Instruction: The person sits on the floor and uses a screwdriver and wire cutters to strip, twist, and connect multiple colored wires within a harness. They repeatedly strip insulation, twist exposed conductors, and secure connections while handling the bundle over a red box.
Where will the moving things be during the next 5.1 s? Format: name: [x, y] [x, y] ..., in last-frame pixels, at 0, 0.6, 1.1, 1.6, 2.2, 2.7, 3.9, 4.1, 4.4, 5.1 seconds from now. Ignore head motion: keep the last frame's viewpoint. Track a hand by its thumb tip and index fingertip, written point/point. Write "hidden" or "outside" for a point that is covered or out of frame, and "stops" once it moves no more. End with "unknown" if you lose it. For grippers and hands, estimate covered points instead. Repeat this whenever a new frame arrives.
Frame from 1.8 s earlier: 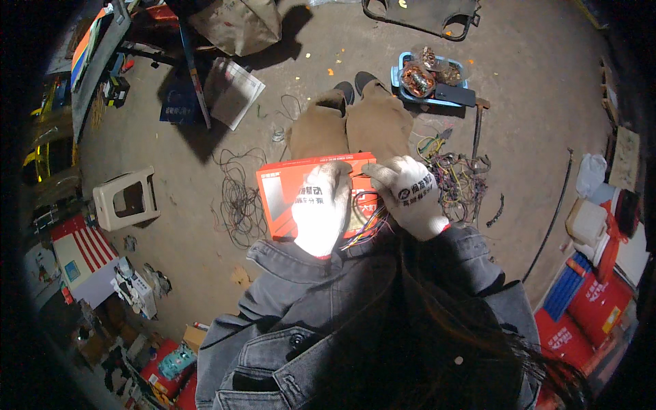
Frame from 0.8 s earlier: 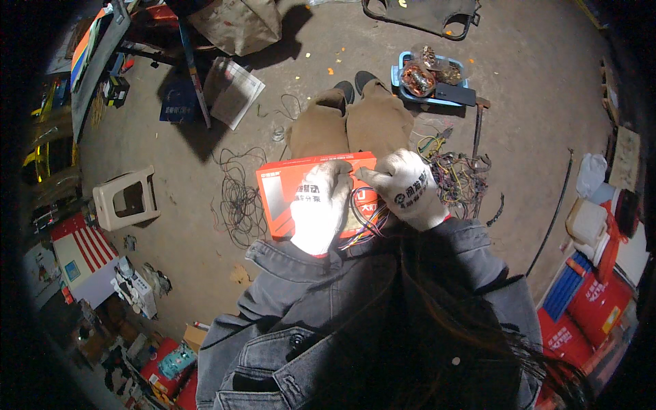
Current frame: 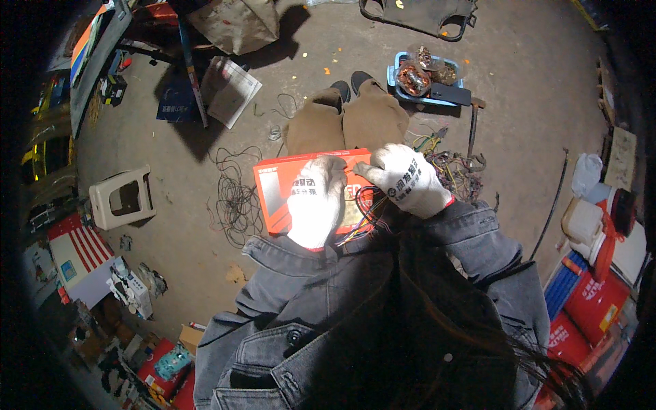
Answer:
slim dark utility knife: [353, 169] [364, 166] [367, 170] [361, 170] [356, 171] [353, 170] [360, 165] stops
right hand: [378, 183]/[363, 170] [388, 177]/[374, 167] [387, 180]/[378, 168] [383, 180]/[371, 169] [377, 180]/[367, 168] [376, 181]/[362, 169] [380, 173]/[368, 163] [379, 177]/[367, 164] [381, 187]/[365, 168] [381, 183]/[371, 169]

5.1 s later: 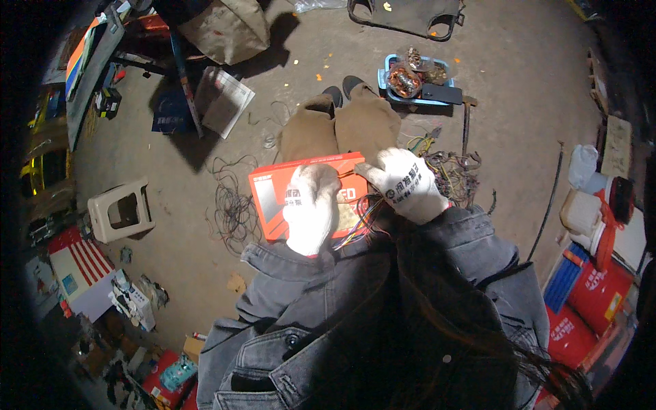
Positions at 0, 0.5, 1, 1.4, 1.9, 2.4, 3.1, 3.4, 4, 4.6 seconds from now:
slim dark utility knife: [354, 170] [362, 170] [359, 173] [372, 169] [389, 165] [406, 161] [377, 170] [374, 169] [375, 158] [404, 162]
left hand: [331, 184]/[326, 174] [338, 186]/[333, 173] [349, 191]/[347, 180] [343, 185]/[344, 176] [351, 192]/[349, 180] [341, 186]/[341, 174] [346, 187]/[350, 179] [350, 191]/[353, 183] [358, 196]/[357, 190] [358, 195]/[358, 188]
right hand: [375, 185]/[365, 172] [385, 186]/[368, 165] [380, 196]/[365, 182] [385, 196]/[370, 178] [377, 184]/[368, 172] [411, 172]/[407, 158] [368, 178]/[368, 170] [367, 180]/[368, 180] [377, 204]/[363, 184] [382, 177]/[378, 166]

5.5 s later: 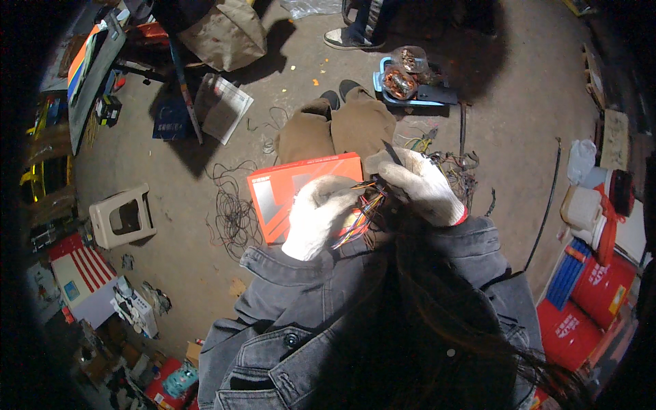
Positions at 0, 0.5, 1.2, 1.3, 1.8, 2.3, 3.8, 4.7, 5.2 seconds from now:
slim dark utility knife: [394, 156] [385, 162] [379, 175] [379, 178] [389, 182] [408, 174] [411, 162] [384, 183] [394, 174]
left hand: [352, 197]/[352, 186] [359, 202]/[356, 190] [360, 195]/[357, 183] [350, 180]/[352, 171] [341, 171]/[348, 160] [335, 172]/[344, 166] [361, 193]/[359, 176] [351, 200]/[354, 190] [352, 193]/[353, 181]
right hand: [381, 181]/[373, 171] [371, 174]/[376, 168] [367, 178]/[364, 184] [367, 183]/[362, 184] [378, 199]/[377, 193] [394, 197]/[390, 173] [396, 165]/[403, 145] [373, 190]/[366, 182] [382, 183]/[374, 171]

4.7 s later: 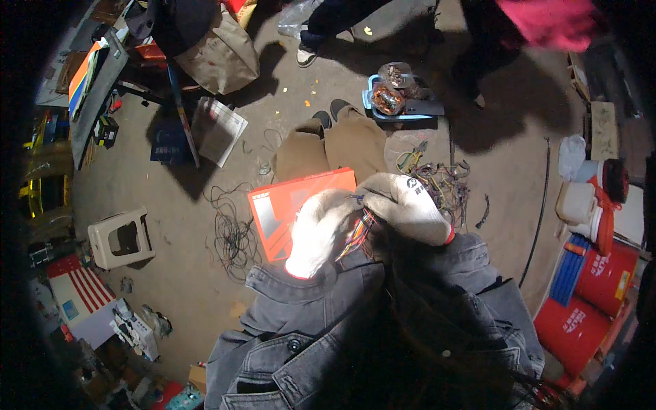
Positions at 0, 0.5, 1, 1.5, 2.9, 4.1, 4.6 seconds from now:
left hand: [348, 211]/[349, 201] [348, 204]/[348, 193] [344, 206]/[345, 194] [349, 205]/[348, 188] [340, 206]/[338, 194] [335, 193]/[330, 189] [336, 194]/[330, 189]
right hand: [368, 200]/[361, 193] [376, 192]/[367, 182] [368, 204]/[367, 189] [364, 208]/[364, 194] [374, 208]/[364, 193] [359, 190]/[355, 183] [356, 195]/[350, 183]

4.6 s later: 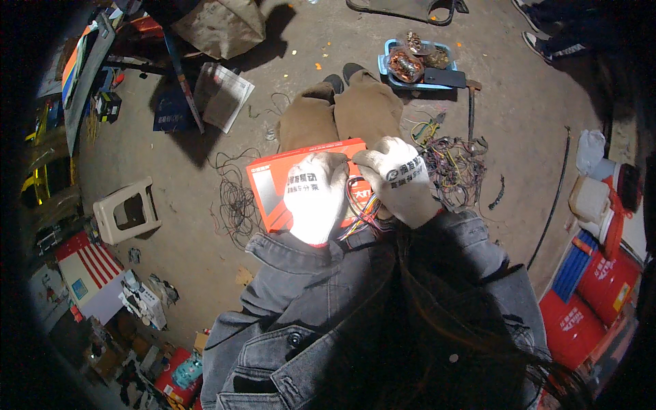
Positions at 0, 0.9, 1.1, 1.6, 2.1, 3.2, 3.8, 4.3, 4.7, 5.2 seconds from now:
right hand: [367, 171]/[361, 157] [375, 178]/[371, 165] [372, 172]/[369, 160] [372, 172]/[367, 162] [372, 173]/[368, 162] [372, 177]/[369, 166] [378, 185]/[377, 177] [381, 185]/[378, 172] [392, 184]/[391, 173] [374, 186]/[372, 175]

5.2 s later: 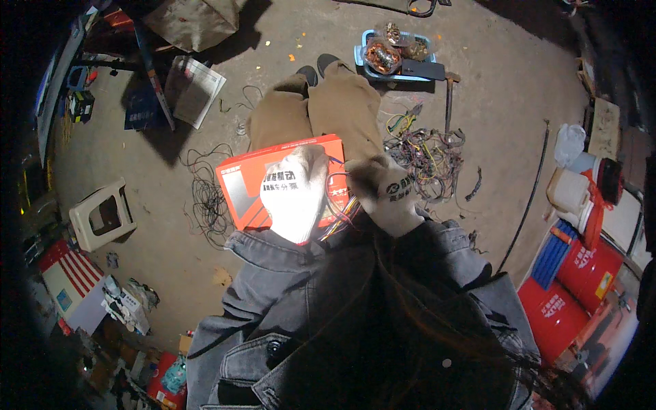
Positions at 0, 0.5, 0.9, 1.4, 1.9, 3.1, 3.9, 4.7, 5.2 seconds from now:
multicolored wire harness: [341, 201] [340, 202] [336, 201] [351, 195] [356, 196] [364, 211] [358, 207] [354, 205] [357, 216]
slim dark utility knife: hidden hidden hidden [362, 134] [373, 144] [381, 167] [379, 168] [375, 158] [366, 170]
left hand: [324, 162]/[316, 154] [319, 161]/[314, 155] [312, 157]/[307, 153] [318, 166]/[310, 151] [336, 174]/[341, 161] [352, 200]/[349, 186] [341, 191]/[340, 172] [325, 174]/[321, 163] [335, 181]/[337, 168]
right hand: [350, 183]/[348, 172] [352, 176]/[349, 165] [357, 179]/[354, 162] [364, 144]/[361, 133] [363, 148]/[354, 134] [367, 182]/[369, 173] [366, 193]/[363, 181] [359, 179]/[354, 159] [357, 184]/[354, 188]

